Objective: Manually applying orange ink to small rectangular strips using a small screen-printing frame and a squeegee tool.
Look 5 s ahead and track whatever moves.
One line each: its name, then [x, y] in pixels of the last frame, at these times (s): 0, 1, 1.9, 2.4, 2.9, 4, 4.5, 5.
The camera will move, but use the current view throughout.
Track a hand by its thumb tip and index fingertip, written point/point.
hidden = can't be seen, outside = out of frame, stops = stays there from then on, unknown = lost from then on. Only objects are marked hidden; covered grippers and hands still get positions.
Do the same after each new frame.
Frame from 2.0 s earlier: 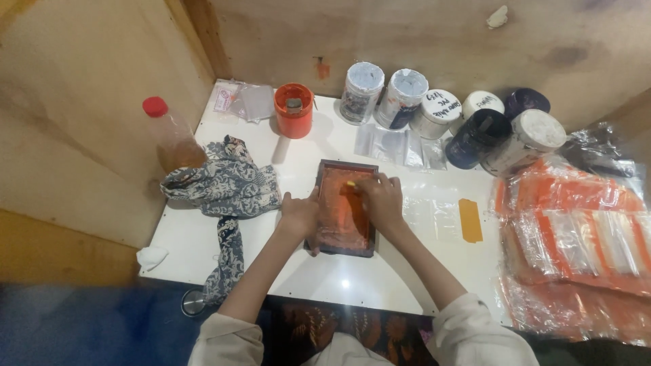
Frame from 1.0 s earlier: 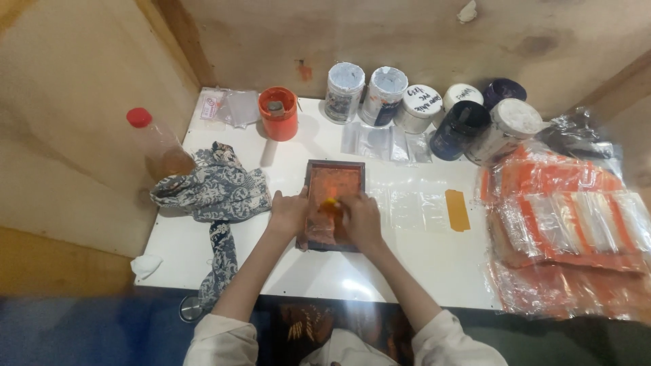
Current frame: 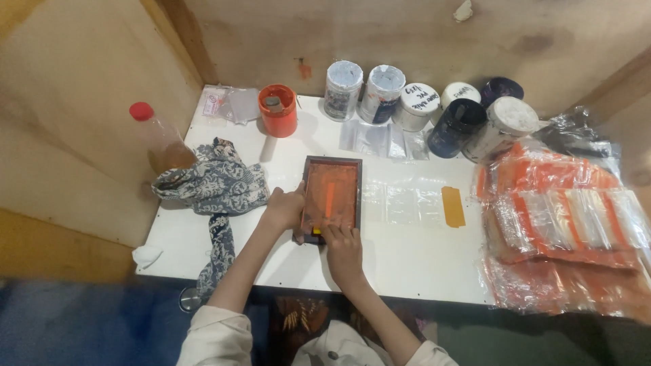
dark wooden screen-printing frame with orange mesh: [331, 200] [327, 197] [295, 193] [337, 202] [368, 205] stops
small yellow squeegee: [319, 230] [373, 208] stops
left hand: [294, 232]/[305, 207] [301, 196]/[294, 194] [270, 199]/[261, 197] [312, 201]/[300, 202] [338, 201]/[337, 209] [298, 205]/[321, 184] stops
right hand: [326, 234]/[321, 229] [375, 218]/[376, 205] [374, 219]/[374, 206] [386, 229]/[381, 214] [380, 253]/[401, 223] [379, 252]/[384, 237] stops

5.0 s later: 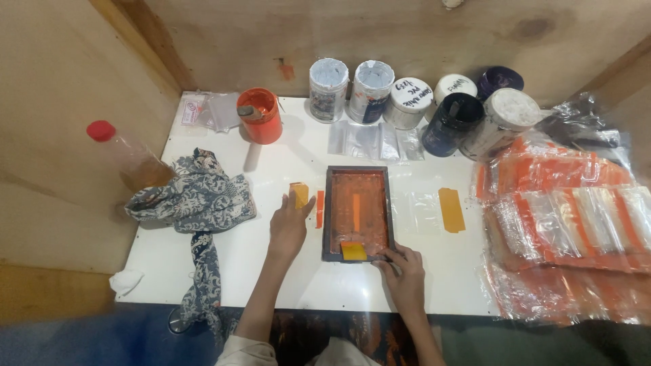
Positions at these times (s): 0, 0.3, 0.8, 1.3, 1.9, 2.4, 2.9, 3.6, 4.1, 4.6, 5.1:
small yellow squeegee: [353, 251] [353, 251] [353, 251] [353, 251] [353, 251] [353, 251] [353, 251] [353, 251] [353, 251] [354, 241] [353, 197]
left hand: [290, 221]/[312, 198] [290, 221]/[312, 198] [291, 222]/[312, 198] [290, 222]/[313, 196] [287, 225]/[314, 198] [286, 225]/[313, 199] [284, 225]/[312, 199] [285, 225]/[313, 201] [315, 224]/[306, 204] [325, 252]/[332, 199] [322, 251]/[331, 200]
right hand: [377, 263]/[383, 248] [376, 263]/[382, 248] [376, 263]/[382, 248] [377, 263]/[381, 247] [377, 263]/[380, 248] [375, 263]/[379, 247] [373, 263]/[378, 247] [374, 263]/[379, 247] [365, 267]/[370, 240] [353, 244]/[347, 240] [355, 205]/[351, 199]

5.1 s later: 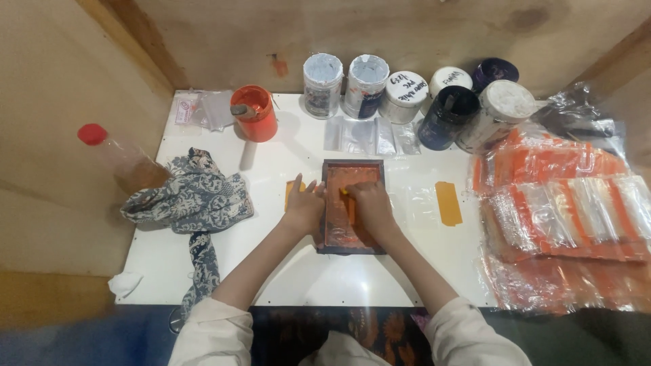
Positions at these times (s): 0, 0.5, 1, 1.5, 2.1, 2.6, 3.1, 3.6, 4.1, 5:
small yellow squeegee: [346, 191] [346, 220] [362, 236] [354, 216] [355, 225] [357, 205] [353, 174] [348, 221] [352, 196] [348, 230]
left hand: [319, 245]/[326, 195] [313, 225]/[326, 193] [317, 222]/[329, 196] [315, 222]/[326, 200] [320, 227]/[328, 200] [323, 226]/[327, 203] [318, 230]/[326, 198] [315, 225]/[327, 193] [316, 224]/[327, 193] [319, 220]/[326, 200]
right hand: [351, 199]/[347, 192] [348, 222]/[349, 216] [373, 233]/[359, 236] [358, 226]/[355, 223] [358, 237]/[359, 231] [359, 213]/[359, 209] [355, 175]/[352, 175] [351, 221]/[348, 216] [366, 197]/[357, 194] [357, 236]/[349, 229]

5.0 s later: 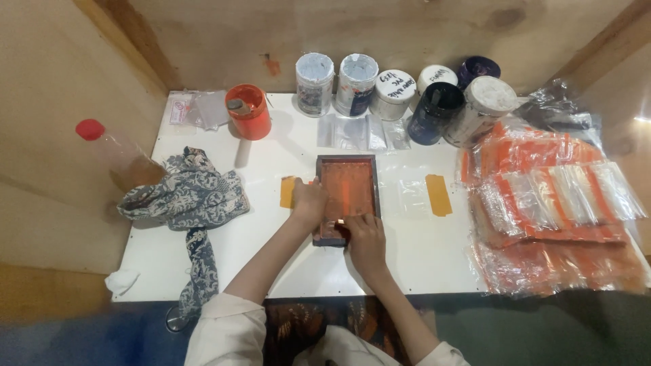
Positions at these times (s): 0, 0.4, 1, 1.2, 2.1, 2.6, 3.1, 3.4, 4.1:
small yellow squeegee: [343, 225] [341, 191] [342, 180] [338, 196] [349, 193] [346, 222] [344, 185] [343, 205] [346, 201]
left hand: [314, 215]/[320, 196] [316, 216]/[321, 195] [313, 211]/[322, 192] [317, 216]/[323, 192] [314, 212]/[322, 203] [315, 195]/[322, 195] [313, 202]/[320, 197] [310, 204]/[320, 197] [311, 210]/[319, 199]
right hand: [352, 230]/[344, 224] [340, 194]/[340, 191] [344, 181]/[340, 177] [348, 198]/[336, 194] [350, 197]/[349, 192] [353, 231]/[348, 224] [347, 188]/[349, 183] [345, 214]/[344, 207] [347, 207]/[345, 203]

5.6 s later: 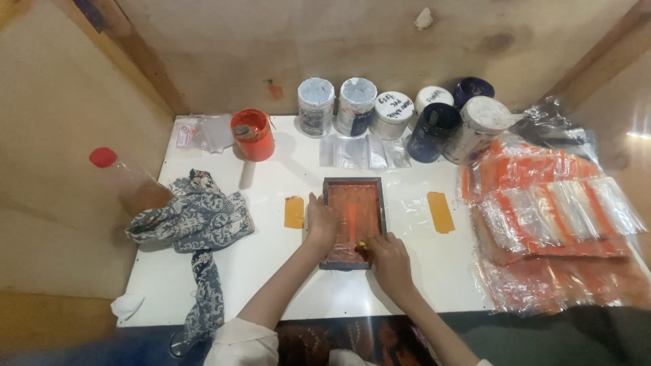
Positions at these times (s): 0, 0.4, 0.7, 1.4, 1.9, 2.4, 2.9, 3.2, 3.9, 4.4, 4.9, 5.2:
dark wooden screen-printing frame with orange mesh: [353, 223] [351, 219] [351, 221] [348, 219] [348, 220] [348, 217] [345, 219] [346, 217] [347, 218] [348, 216] [359, 211] [402, 208]
small yellow squeegee: [362, 246] [352, 202] [346, 223] [344, 213] [352, 204] [349, 243] [346, 196] [346, 242] [348, 251] [351, 249] [371, 246] [404, 244]
left hand: [315, 245]/[326, 217] [321, 236]/[325, 208] [315, 223]/[325, 212] [322, 246]/[326, 221] [320, 237]/[323, 217] [314, 231]/[322, 214] [311, 228]/[320, 216] [311, 223]/[321, 214] [288, 228]/[300, 211] [291, 230]/[304, 214] [292, 235]/[304, 215] [290, 238]/[302, 216]
right hand: [371, 251]/[363, 247] [359, 203]/[357, 200] [352, 228]/[345, 223] [351, 217]/[342, 214] [357, 205]/[350, 203] [354, 244]/[345, 242] [345, 195]/[342, 197] [354, 243]/[344, 240] [333, 265]/[333, 254] [332, 261]/[339, 255] [354, 257]/[360, 252] [382, 251]/[390, 244]

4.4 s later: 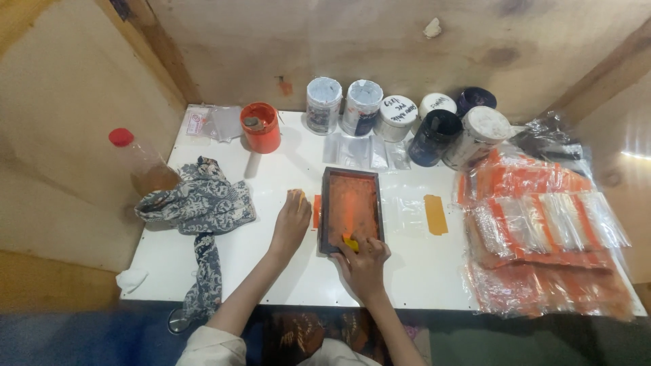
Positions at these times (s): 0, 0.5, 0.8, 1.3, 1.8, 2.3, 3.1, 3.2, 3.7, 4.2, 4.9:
dark wooden screen-printing frame with orange mesh: [351, 211] [361, 207] [403, 208] [390, 214] stops
small yellow squeegee: [351, 243] [371, 241] [402, 242] [390, 243] [385, 245] [388, 247] [382, 242] [382, 243] [385, 245] [382, 228] [397, 207]
left hand: [295, 221]/[308, 207] [296, 226]/[308, 207] [293, 228]/[306, 209] [329, 239]/[342, 222] [327, 245]/[337, 225] [326, 243]/[336, 225] [326, 241]/[335, 223] [326, 241]/[335, 224] [371, 250]/[364, 207] [367, 253]/[364, 206] [367, 255]/[349, 199]
right hand: [332, 253]/[339, 247] [353, 250]/[360, 246] [381, 247]/[389, 241] [369, 254]/[373, 242] [364, 254]/[366, 245] [371, 256]/[371, 250] [367, 250]/[367, 245] [366, 250]/[366, 246] [388, 252]/[394, 244] [389, 230]/[385, 225] [400, 208]/[402, 203]

